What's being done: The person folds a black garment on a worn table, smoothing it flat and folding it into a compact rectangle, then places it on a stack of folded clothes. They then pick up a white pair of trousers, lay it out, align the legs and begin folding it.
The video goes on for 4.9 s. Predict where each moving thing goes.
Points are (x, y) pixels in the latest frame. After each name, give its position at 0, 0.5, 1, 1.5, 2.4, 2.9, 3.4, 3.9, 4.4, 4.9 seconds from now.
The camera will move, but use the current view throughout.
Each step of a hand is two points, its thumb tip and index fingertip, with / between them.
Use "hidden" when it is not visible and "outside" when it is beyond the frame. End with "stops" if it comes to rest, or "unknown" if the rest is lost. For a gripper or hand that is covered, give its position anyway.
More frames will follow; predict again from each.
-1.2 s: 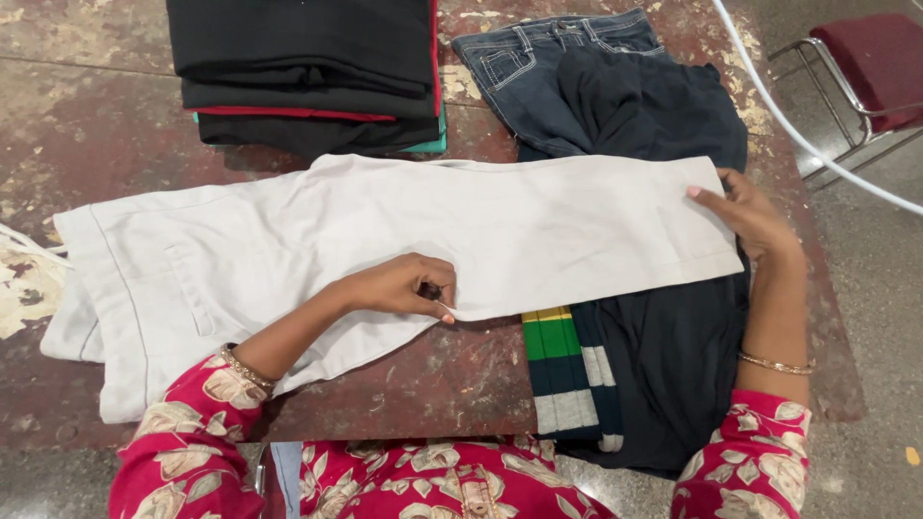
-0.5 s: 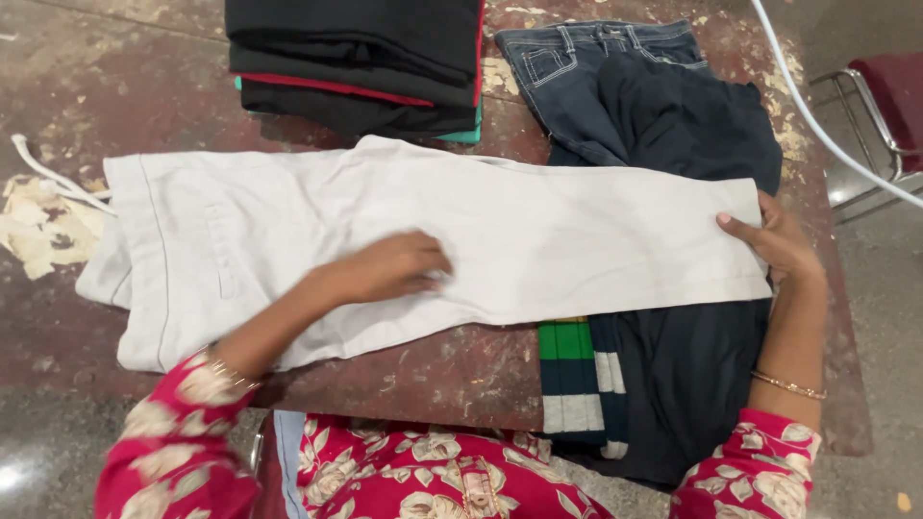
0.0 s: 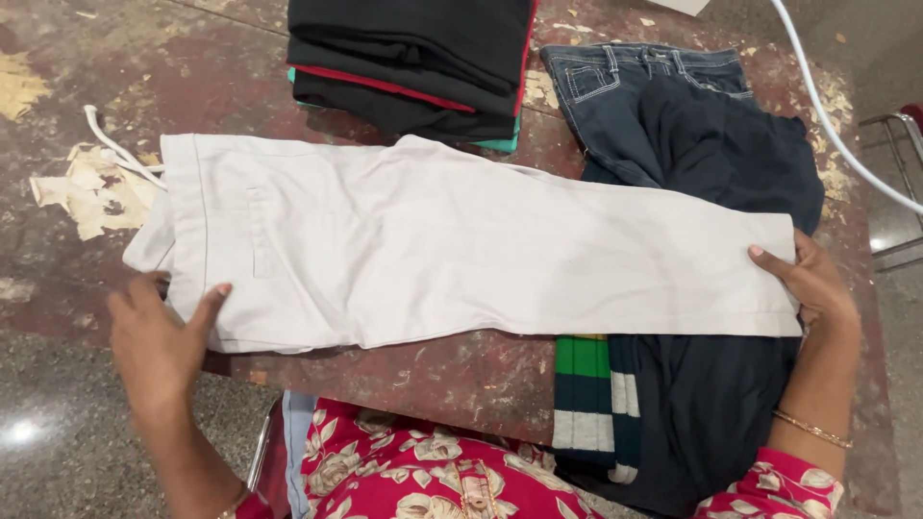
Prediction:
white drawstring trousers: (454, 242) (448, 246) (452, 238) (455, 240) (451, 229) (454, 231) (435, 384) (438, 228) (449, 233) (439, 257)
left hand: (225, 291)/(154, 283) (190, 282)/(143, 293) (172, 149)/(149, 117) (155, 212)/(156, 196) (180, 143)/(156, 147) (164, 224)/(129, 200) (96, 180)/(84, 159) (179, 157)/(134, 134) (224, 205)/(168, 181) (179, 250)/(129, 234)
right hand: (749, 254)/(755, 232) (747, 252)/(754, 233) (746, 253)/(751, 236) (746, 250)/(751, 233) (749, 256)/(755, 236) (771, 269)/(801, 215) (893, 255)/(898, 210) (782, 211)/(779, 199) (722, 222)/(739, 212) (771, 269)/(781, 265)

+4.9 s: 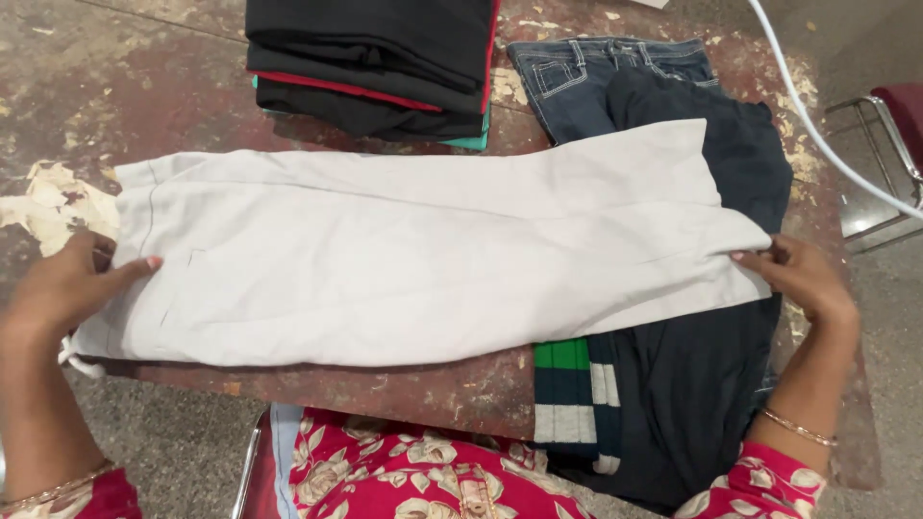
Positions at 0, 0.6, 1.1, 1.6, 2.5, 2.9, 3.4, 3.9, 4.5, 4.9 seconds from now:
white drawstring trousers: (418, 257) (420, 255) (421, 242) (415, 234) (395, 236) (404, 234) (407, 250) stops
left hand: (152, 261)/(100, 247) (245, 218)/(229, 182) (132, 183)/(118, 175) (162, 182)/(138, 169) (313, 256)/(299, 226) (415, 324)/(413, 313) (422, 356)/(419, 347) (418, 353)/(421, 348) (426, 349)/(427, 342) (426, 347)/(426, 340)
right hand: (744, 254)/(754, 249) (716, 190)/(730, 178) (774, 151)/(800, 113) (679, 160)/(681, 164) (688, 171)/(716, 150) (748, 151)/(791, 115) (724, 163)/(723, 171) (711, 137)/(729, 137) (695, 154)/(708, 140) (700, 162)/(721, 130)

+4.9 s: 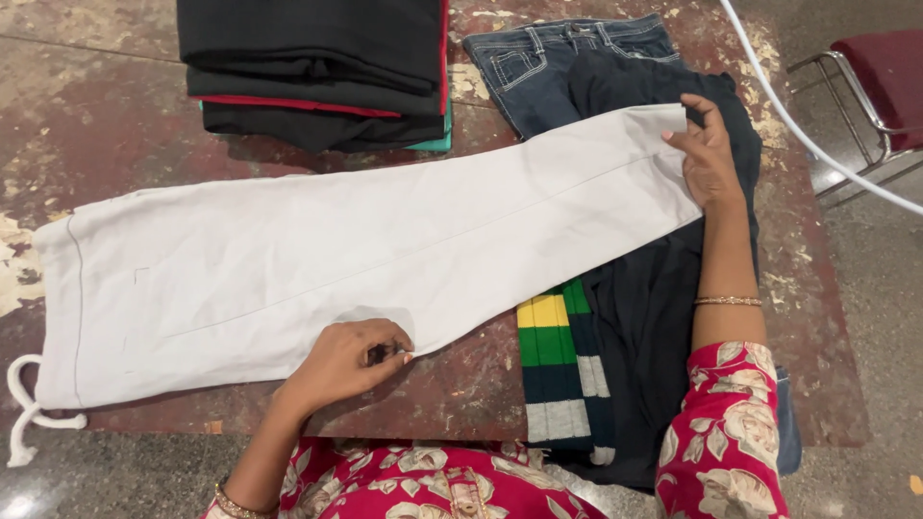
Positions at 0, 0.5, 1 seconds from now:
left hand: (404, 356)/(404, 349) (389, 369)/(395, 366) (374, 335)/(384, 328)
right hand: (668, 142)/(685, 107) (668, 133)/(675, 117) (673, 120)/(664, 117)

